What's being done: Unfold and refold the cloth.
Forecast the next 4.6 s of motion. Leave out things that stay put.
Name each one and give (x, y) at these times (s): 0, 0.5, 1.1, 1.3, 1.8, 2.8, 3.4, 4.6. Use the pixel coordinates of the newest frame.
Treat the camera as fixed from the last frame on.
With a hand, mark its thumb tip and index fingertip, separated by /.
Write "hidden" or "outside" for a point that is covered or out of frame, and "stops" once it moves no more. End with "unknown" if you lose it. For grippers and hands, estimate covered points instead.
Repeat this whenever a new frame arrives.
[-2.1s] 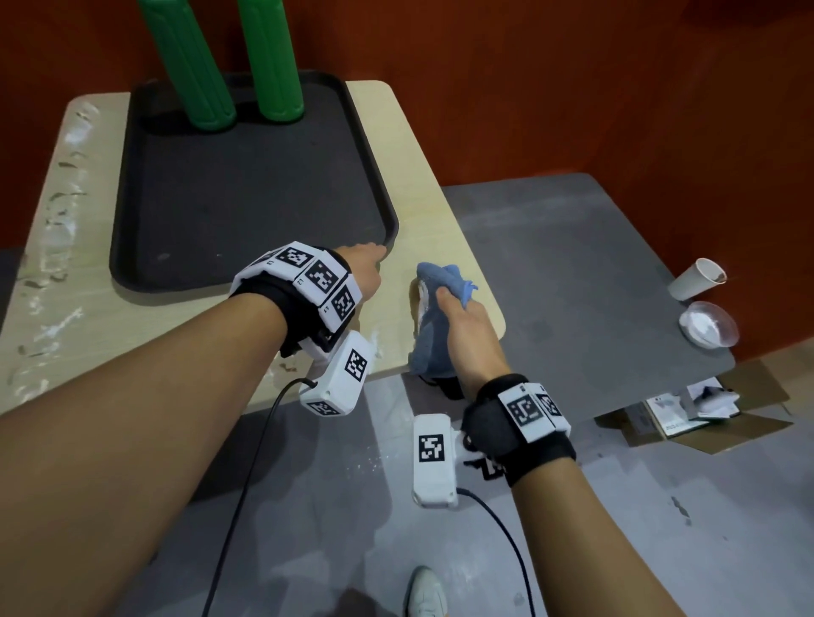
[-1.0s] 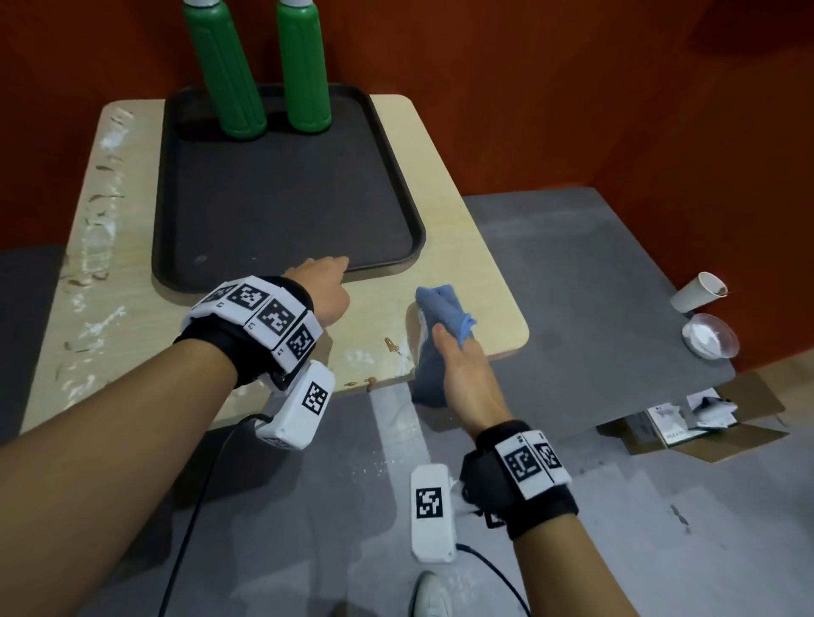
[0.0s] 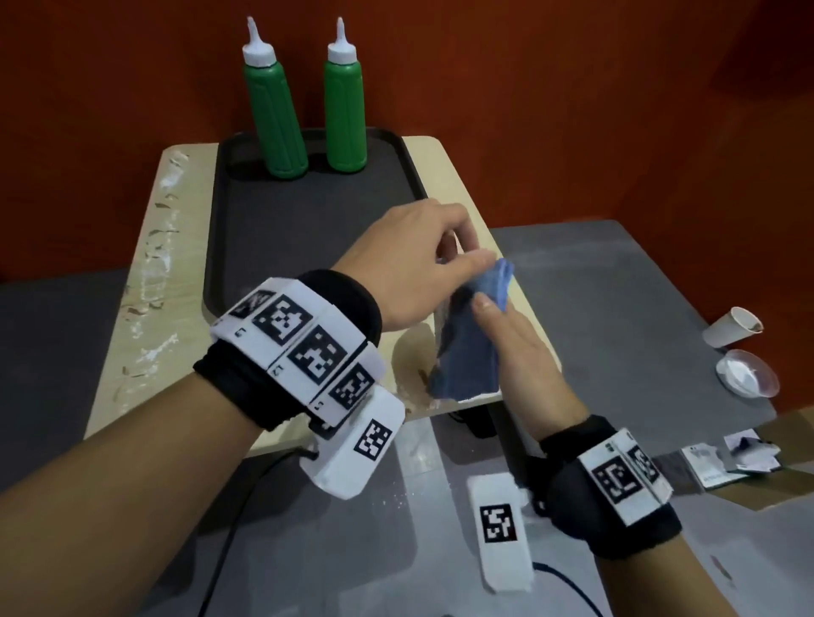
blue cloth: (468, 331) (444, 342) (436, 344) (447, 322) (432, 284) (431, 297) (413, 277) (471, 292)
left hand: (494, 251)/(478, 256) (454, 264)/(452, 272) (435, 267)/(436, 268) (401, 235)/(414, 232) (300, 208)/(315, 212) (447, 235)/(451, 229) (408, 220)/(423, 201) (469, 252)/(459, 258)
right hand: (479, 293)/(452, 267) (442, 302)/(420, 280) (450, 300)/(463, 325) (531, 263)/(515, 264) (579, 262)/(576, 264) (453, 238)/(442, 191) (478, 308)/(475, 323) (525, 220)/(509, 213)

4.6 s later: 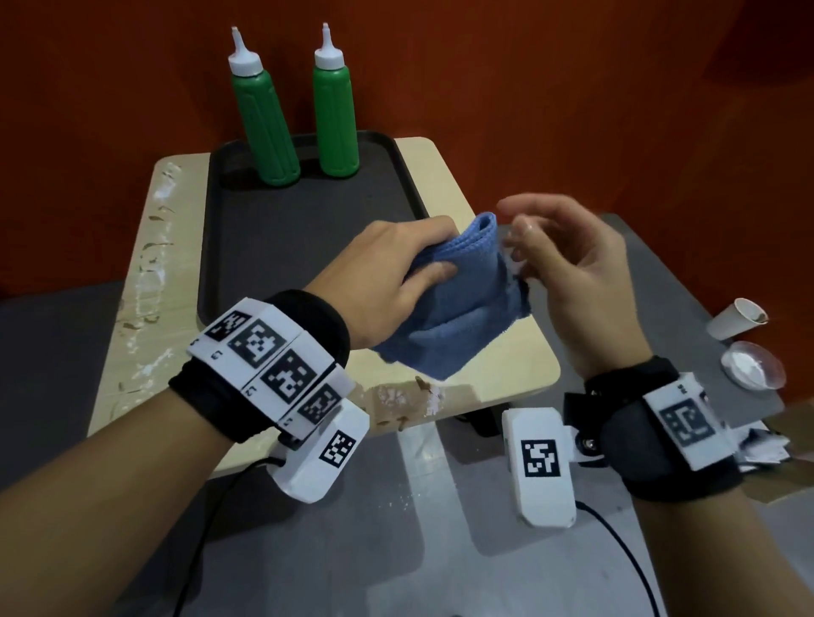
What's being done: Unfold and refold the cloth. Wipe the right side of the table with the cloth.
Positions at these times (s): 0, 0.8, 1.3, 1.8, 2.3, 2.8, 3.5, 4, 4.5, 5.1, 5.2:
blue cloth: (460, 300) (442, 332) (483, 347) (482, 350) (437, 374) (453, 380) (408, 411) (418, 417) (452, 464) (365, 480) (355, 473)
left hand: (457, 260)/(447, 266) (456, 270)/(461, 279) (382, 288)/(391, 264) (263, 323)/(268, 312) (282, 322)/(280, 333) (285, 326)/(300, 310) (286, 326)/(301, 306) (287, 326)/(305, 309) (283, 328)/(301, 309) stops
right hand: (512, 226)/(497, 218) (442, 303)/(438, 285) (511, 293)/(490, 291) (448, 356)/(458, 339) (412, 373)/(426, 352) (446, 378)/(442, 364) (392, 422)/(414, 402) (418, 435)/(428, 417) (484, 487)/(468, 434) (407, 484)/(388, 448) (399, 480)/(380, 441)

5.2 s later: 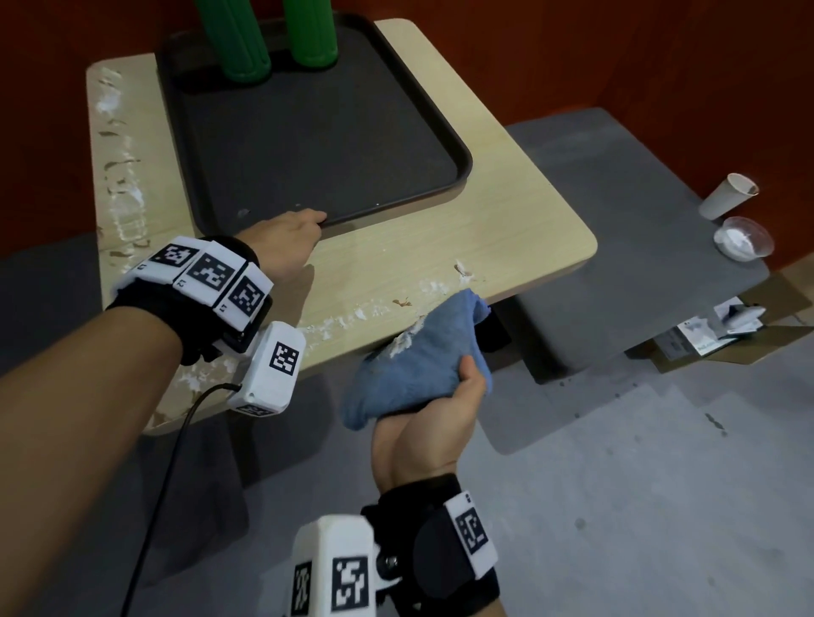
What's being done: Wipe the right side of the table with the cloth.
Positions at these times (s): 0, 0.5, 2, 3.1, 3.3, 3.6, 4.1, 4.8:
blue cloth: (420, 360) (408, 373) (355, 319) (352, 322) (328, 322) (309, 327) (222, 365) (204, 344)
left hand: (303, 232)/(314, 214) (296, 242)/(306, 226) (296, 226)/(312, 209) (194, 255)/(225, 233) (174, 249)/(208, 234) (141, 254)/(183, 251) (79, 266)/(138, 237) (40, 303)/(98, 248)
right hand: (467, 358)/(441, 324) (445, 355)/(413, 333) (296, 334)/(307, 290) (301, 341)/(320, 290) (273, 349)/(301, 291) (253, 357)/(281, 299) (139, 416)/(200, 336) (112, 375)/(191, 317)

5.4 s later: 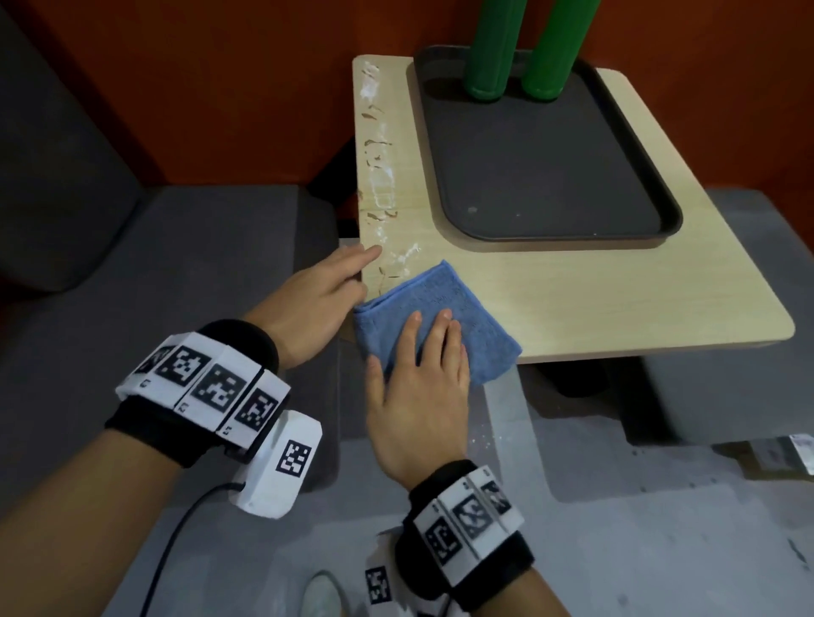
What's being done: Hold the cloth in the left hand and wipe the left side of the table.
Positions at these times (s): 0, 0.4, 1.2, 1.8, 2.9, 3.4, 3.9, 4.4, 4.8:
blue cloth: (435, 324) (433, 319) (422, 326) (417, 312) (411, 291) (410, 284) (406, 271) (404, 264) (402, 248)
left hand: (359, 281)/(385, 238) (414, 371)/(438, 305) (451, 353)/(429, 319) (460, 325)/(432, 276) (443, 301)/(428, 256) (441, 291)/(427, 247) (431, 277)/(426, 238) (425, 270)/(422, 230) (427, 258)/(418, 216)
right hand: (380, 356)/(418, 312) (410, 381)/(428, 318) (534, 334)/(510, 291) (504, 335)/(489, 294) (509, 315)/(511, 271) (513, 307)/(515, 264) (513, 296)/(516, 252) (494, 275)/(496, 230) (495, 260)/(500, 227)

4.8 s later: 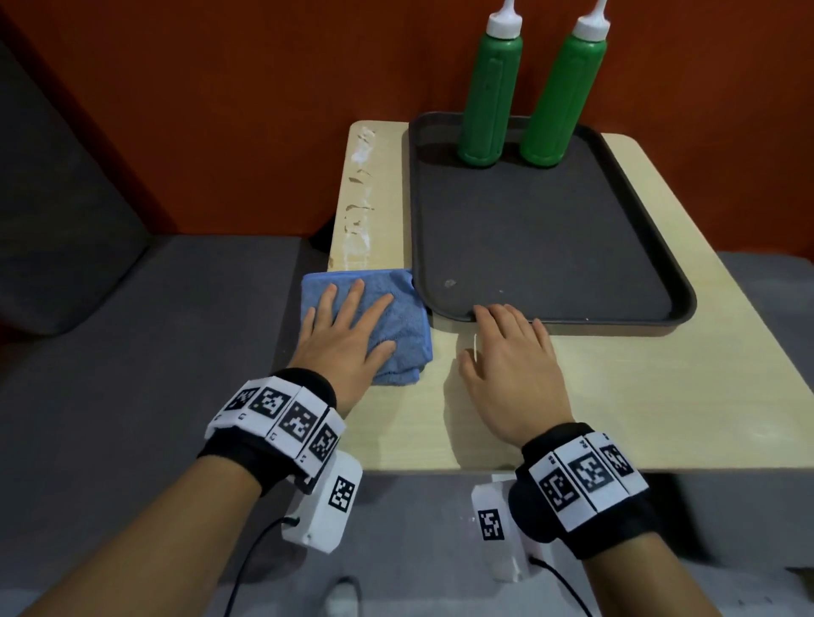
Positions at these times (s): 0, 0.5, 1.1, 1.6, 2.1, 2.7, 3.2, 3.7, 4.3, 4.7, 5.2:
blue cloth: (366, 324) (364, 301) (365, 283) (362, 281) (356, 366) (353, 381) (358, 307) (362, 308) (363, 307) (365, 278) (369, 252)
left hand: (391, 337)/(388, 289) (383, 316)/(383, 270) (381, 301)/(384, 257) (361, 294)/(386, 261) (338, 384)/(385, 342) (335, 396)/(384, 360) (348, 314)/(372, 293) (330, 325)/(378, 294) (338, 324)/(380, 291) (352, 289)/(380, 265) unknown
right hand: (466, 346)/(477, 306) (466, 339)/(472, 298) (468, 322)/(465, 315) (469, 323)/(468, 333) (469, 323)/(472, 334) (469, 321)/(478, 339) (467, 320)/(477, 329) (465, 316)/(474, 337) (469, 316)/(472, 329) (471, 319)/(477, 336) (466, 314)/(474, 334)

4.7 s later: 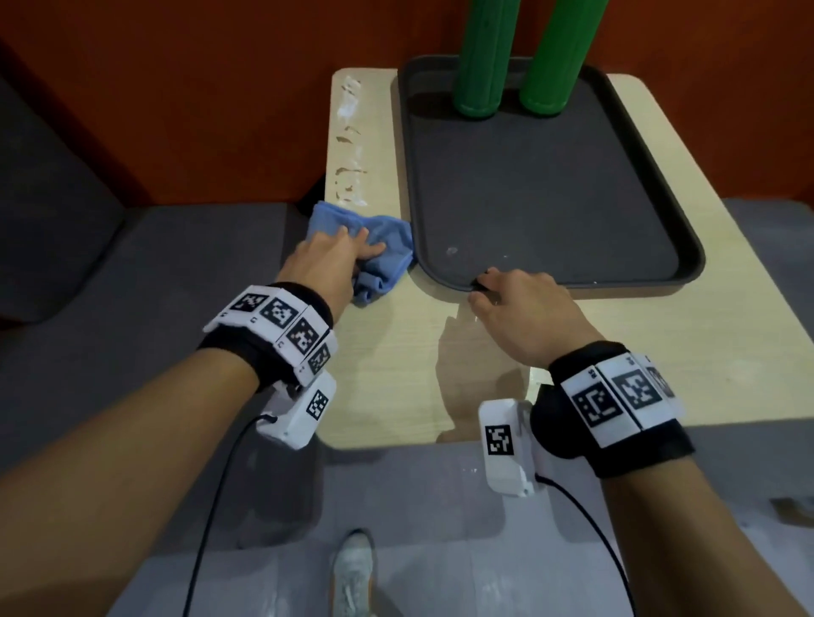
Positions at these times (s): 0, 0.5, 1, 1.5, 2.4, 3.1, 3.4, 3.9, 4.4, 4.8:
blue cloth: (362, 249) (365, 221) (367, 195) (365, 181) (364, 169) (365, 165) (365, 164) (365, 152) (364, 144) (364, 136)
right hand: (478, 289)/(483, 306) (472, 285)/(480, 304) (441, 233)/(440, 232) (435, 231)/(432, 193) (435, 245)/(437, 191) (424, 210)/(437, 164) (426, 210)/(434, 170) (427, 211)/(433, 170) (427, 212)/(433, 167) (439, 174)/(445, 148)

